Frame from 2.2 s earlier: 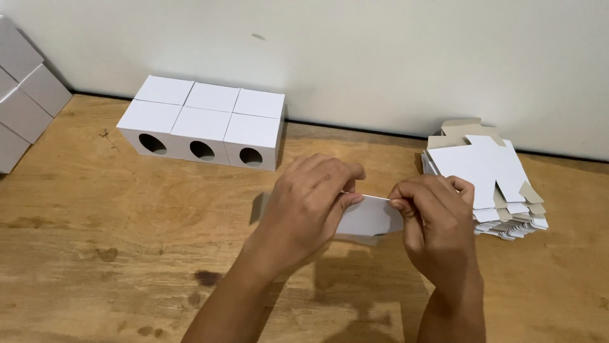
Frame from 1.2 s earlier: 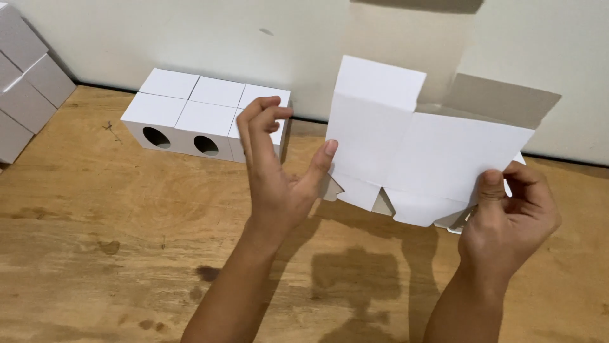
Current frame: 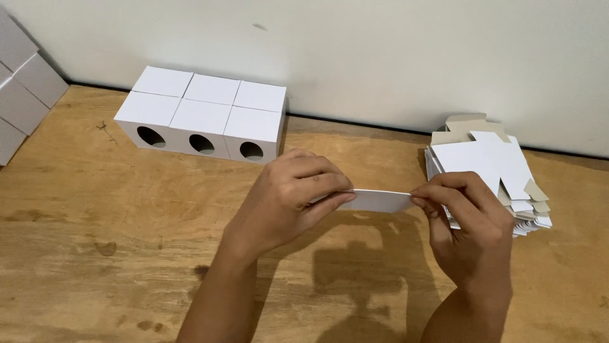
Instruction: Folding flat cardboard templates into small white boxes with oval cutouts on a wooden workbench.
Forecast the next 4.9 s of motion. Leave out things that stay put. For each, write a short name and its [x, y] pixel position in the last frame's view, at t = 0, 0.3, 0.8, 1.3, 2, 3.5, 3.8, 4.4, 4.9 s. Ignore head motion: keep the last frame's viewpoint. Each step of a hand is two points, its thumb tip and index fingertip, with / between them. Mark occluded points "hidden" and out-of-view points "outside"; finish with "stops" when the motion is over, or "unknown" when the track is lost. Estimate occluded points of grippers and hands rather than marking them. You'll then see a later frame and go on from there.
white cardboard box template with oval cutout: [366, 200] [369, 192] [373, 207] stops
left hand: [357, 194]/[349, 192] [358, 192]/[351, 192] [369, 206]/[360, 198] [373, 206]/[366, 203] [368, 203]/[361, 199] [361, 193]/[357, 195] [367, 199]/[360, 199] [367, 199]/[363, 203] [360, 193]/[355, 196]
right hand: [426, 189]/[417, 192] [428, 188]/[421, 194] [390, 198]/[395, 198] [384, 206]/[384, 208] [384, 203]/[388, 203] [397, 204]/[398, 202] [399, 206]/[399, 208] [394, 207]/[395, 212] [404, 204]/[405, 209]

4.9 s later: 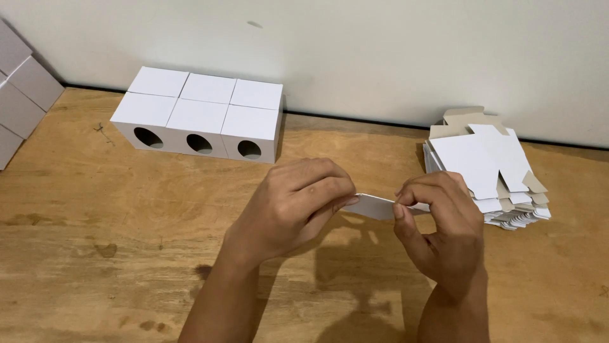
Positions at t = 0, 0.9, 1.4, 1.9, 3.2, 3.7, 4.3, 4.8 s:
left hand: [356, 190]/[351, 193] [350, 189]/[346, 189] [353, 190]/[348, 193] [347, 189]/[342, 188] [345, 187]/[340, 188] [347, 190]/[342, 186] [340, 185]/[336, 186] [345, 188]/[343, 190]

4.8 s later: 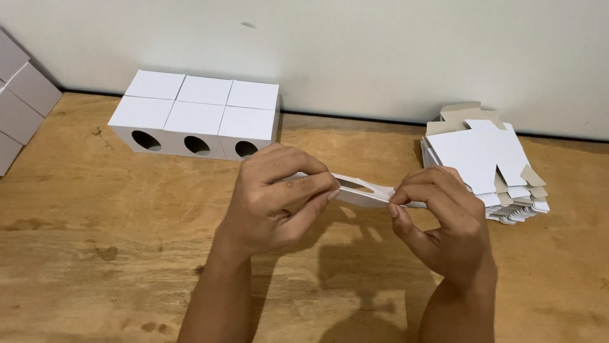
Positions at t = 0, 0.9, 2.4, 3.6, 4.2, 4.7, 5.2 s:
white cardboard box template with oval cutout: [360, 193] [360, 202] [359, 202] [359, 202] [358, 202] [359, 204] [363, 207]
left hand: [339, 186]/[337, 188] [334, 181]/[333, 181] [330, 178]/[328, 178] [328, 180]/[326, 180] [328, 181]/[327, 180] [332, 181]/[331, 182] [338, 185]/[339, 184]
right hand: [394, 200]/[397, 206] [403, 199]/[407, 205] [409, 204]/[412, 206] [404, 201]/[406, 200] [403, 198]/[404, 200] [402, 200]/[404, 204] [402, 200]/[406, 208]

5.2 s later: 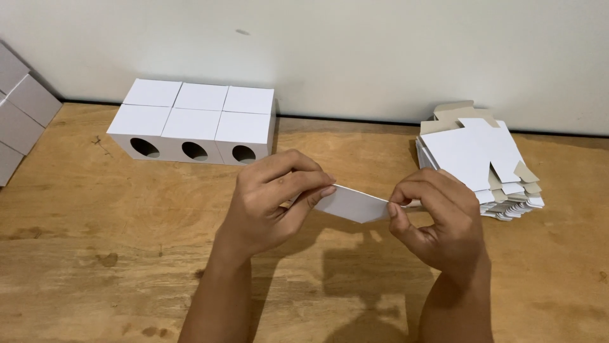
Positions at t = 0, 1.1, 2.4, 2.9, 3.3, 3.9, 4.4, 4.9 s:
white cardboard box template with oval cutout: [355, 205] [367, 192] [341, 218] [370, 217] [366, 242] [367, 210] [360, 215] [359, 207]
left hand: [329, 184]/[331, 183] [324, 175]/[283, 103] [280, 185]/[252, 158] [317, 174]/[332, 156] [361, 200]/[356, 197] [338, 188]/[329, 184] [339, 197]/[337, 199] [335, 188]/[337, 188]
right hand: [393, 197]/[398, 205] [445, 181]/[447, 165] [372, 200]/[412, 136] [377, 217]/[430, 146] [364, 234]/[382, 193] [419, 191]/[417, 200] [411, 190]/[409, 198] [405, 185]/[402, 198]

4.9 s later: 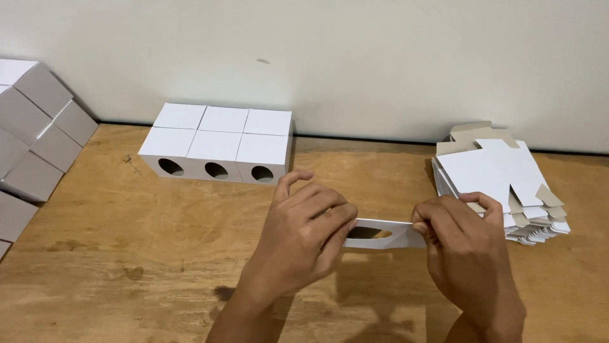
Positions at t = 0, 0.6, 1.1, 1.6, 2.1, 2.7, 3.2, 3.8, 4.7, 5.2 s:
white cardboard box template with oval cutout: [376, 234] [376, 245] [376, 247] [378, 252] [381, 247] [389, 238] [379, 236] [377, 227] [369, 231] [362, 232]
left hand: [353, 217]/[355, 217] [351, 220]/[353, 223] [356, 221]/[357, 225] [356, 231]/[357, 236] [362, 219]/[359, 226] [367, 214]/[364, 216] [343, 219]/[350, 229] [358, 214]/[350, 221] [338, 205]/[332, 219] [330, 205]/[333, 214]
right hand: [422, 214]/[418, 225] [422, 222]/[416, 231] [425, 227]/[418, 232] [426, 234]/[425, 238] [428, 230]/[427, 236] [434, 225]/[433, 227] [426, 227]/[422, 232] [422, 220]/[416, 219] [424, 213]/[415, 217] [413, 213]/[406, 217]

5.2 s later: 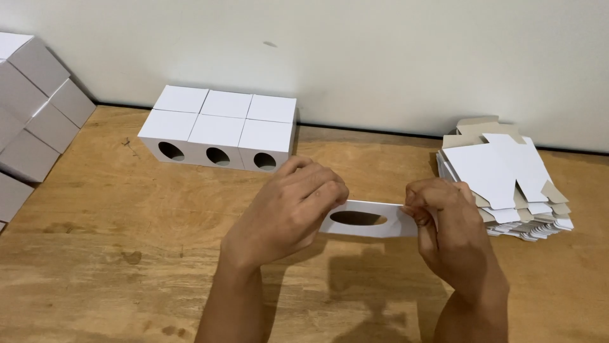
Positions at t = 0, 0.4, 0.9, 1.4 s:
white cardboard box template with oval cutout: [369, 219] [367, 220] [371, 228] [377, 231]
left hand: [338, 191]/[341, 199] [328, 194]/[347, 195] [330, 208]/[346, 214] [342, 212]/[362, 213]
right hand: [420, 203]/[414, 206] [411, 202]/[405, 212] [419, 213]/[404, 215] [417, 220]/[405, 221]

